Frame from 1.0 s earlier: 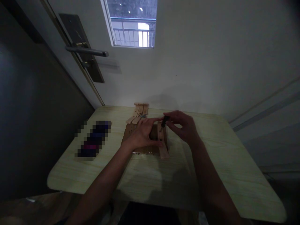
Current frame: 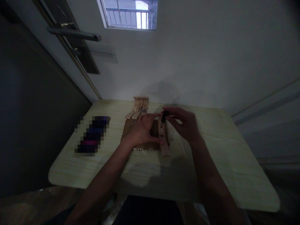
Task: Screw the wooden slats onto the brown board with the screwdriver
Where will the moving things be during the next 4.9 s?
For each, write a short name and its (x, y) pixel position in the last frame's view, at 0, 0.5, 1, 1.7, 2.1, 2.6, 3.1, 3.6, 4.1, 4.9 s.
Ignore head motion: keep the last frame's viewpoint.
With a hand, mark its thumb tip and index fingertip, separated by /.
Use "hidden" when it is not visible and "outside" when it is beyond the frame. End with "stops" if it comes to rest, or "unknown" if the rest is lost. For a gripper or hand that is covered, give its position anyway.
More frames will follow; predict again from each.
right hand: (166, 118)/(163, 109) (163, 117)/(168, 112) (162, 118)/(165, 112) (165, 117)/(164, 110) (165, 117)/(168, 111) (165, 117)/(168, 112) (164, 121)/(162, 112) (164, 119)/(165, 112) (166, 119)/(167, 114) (169, 120)/(167, 114)

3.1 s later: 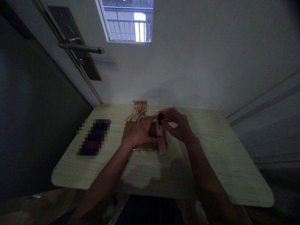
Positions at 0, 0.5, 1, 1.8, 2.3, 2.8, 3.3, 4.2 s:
right hand: (161, 122)/(159, 115) (161, 121)/(162, 114) (163, 121)/(164, 116) (166, 122)/(164, 116) (162, 121)/(166, 114) (160, 120)/(165, 114) stops

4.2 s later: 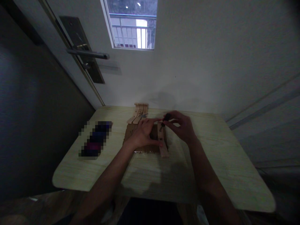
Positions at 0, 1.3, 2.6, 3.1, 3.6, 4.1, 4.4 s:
black-handled screwdriver: (165, 119) (171, 118) (174, 117) (174, 117) (168, 122) stops
left hand: (163, 146)/(161, 120) (148, 116)/(148, 116) (163, 137)/(164, 137) (163, 139)/(163, 139) (161, 140)/(164, 130) (161, 140)/(163, 133) (161, 140)/(162, 135)
right hand: (163, 122)/(165, 119) (169, 116)/(172, 114) (172, 116)/(175, 114) (172, 115)/(175, 114) (166, 124)/(167, 118) (165, 126)/(167, 118) (165, 126)/(167, 119)

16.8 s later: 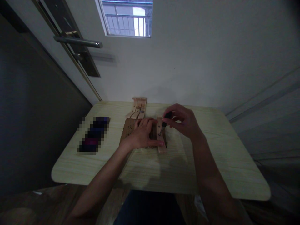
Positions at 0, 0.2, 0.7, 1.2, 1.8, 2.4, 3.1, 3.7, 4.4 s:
right hand: (164, 121)/(165, 115) (169, 118)/(165, 113) (164, 120)/(166, 112) (163, 124)/(169, 116) (168, 121)/(161, 116) (166, 122)/(162, 115) (163, 125)/(168, 116) (170, 120)/(163, 114) (164, 123)/(166, 116)

